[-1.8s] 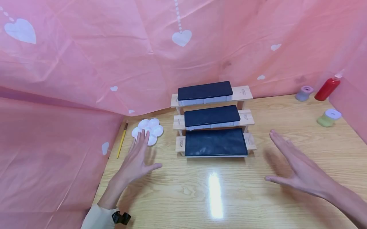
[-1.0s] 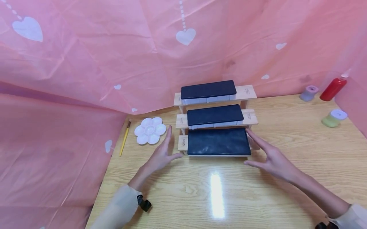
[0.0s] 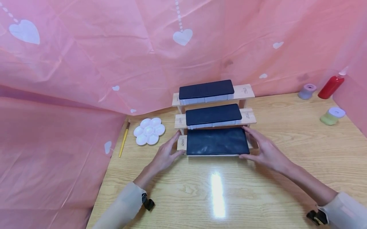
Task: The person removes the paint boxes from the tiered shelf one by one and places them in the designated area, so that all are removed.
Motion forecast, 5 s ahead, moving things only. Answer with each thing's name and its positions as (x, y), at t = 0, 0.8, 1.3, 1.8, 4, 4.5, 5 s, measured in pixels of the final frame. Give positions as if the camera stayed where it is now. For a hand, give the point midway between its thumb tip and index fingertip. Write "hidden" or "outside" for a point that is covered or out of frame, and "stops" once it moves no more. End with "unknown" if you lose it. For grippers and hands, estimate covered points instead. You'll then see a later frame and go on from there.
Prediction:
wide paint box with black lid: (218, 142) (218, 144) (217, 144) (217, 145) hidden hidden (300, 120)

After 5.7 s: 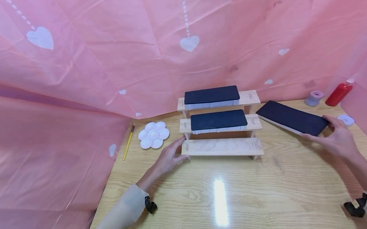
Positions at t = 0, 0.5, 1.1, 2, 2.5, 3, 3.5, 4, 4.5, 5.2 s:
left hand: (193, 146) (193, 146) (193, 146) (189, 139) (185, 126) (191, 124) stops
right hand: (321, 125) (318, 125) (315, 129) (294, 111) (270, 118) (255, 122) (246, 120) stops

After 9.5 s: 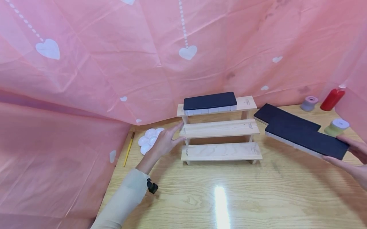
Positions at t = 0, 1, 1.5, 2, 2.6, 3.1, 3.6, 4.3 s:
left hand: (191, 129) (191, 129) (191, 129) (191, 129) (191, 130) (191, 130) (191, 129) (183, 121)

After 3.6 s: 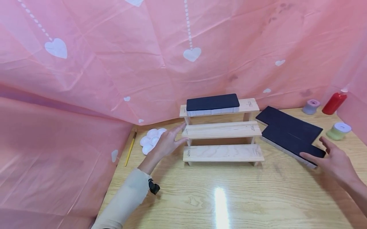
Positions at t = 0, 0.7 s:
left hand: (193, 130) (186, 121)
right hand: (320, 143) (287, 111)

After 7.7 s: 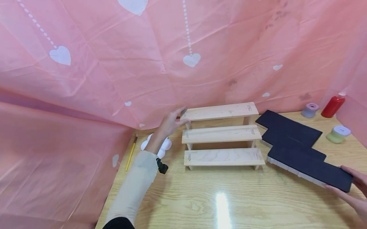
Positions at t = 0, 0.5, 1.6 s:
narrow paint box with black lid: (309, 169) (304, 171) (298, 169)
right hand: (345, 171) (336, 176) (328, 178)

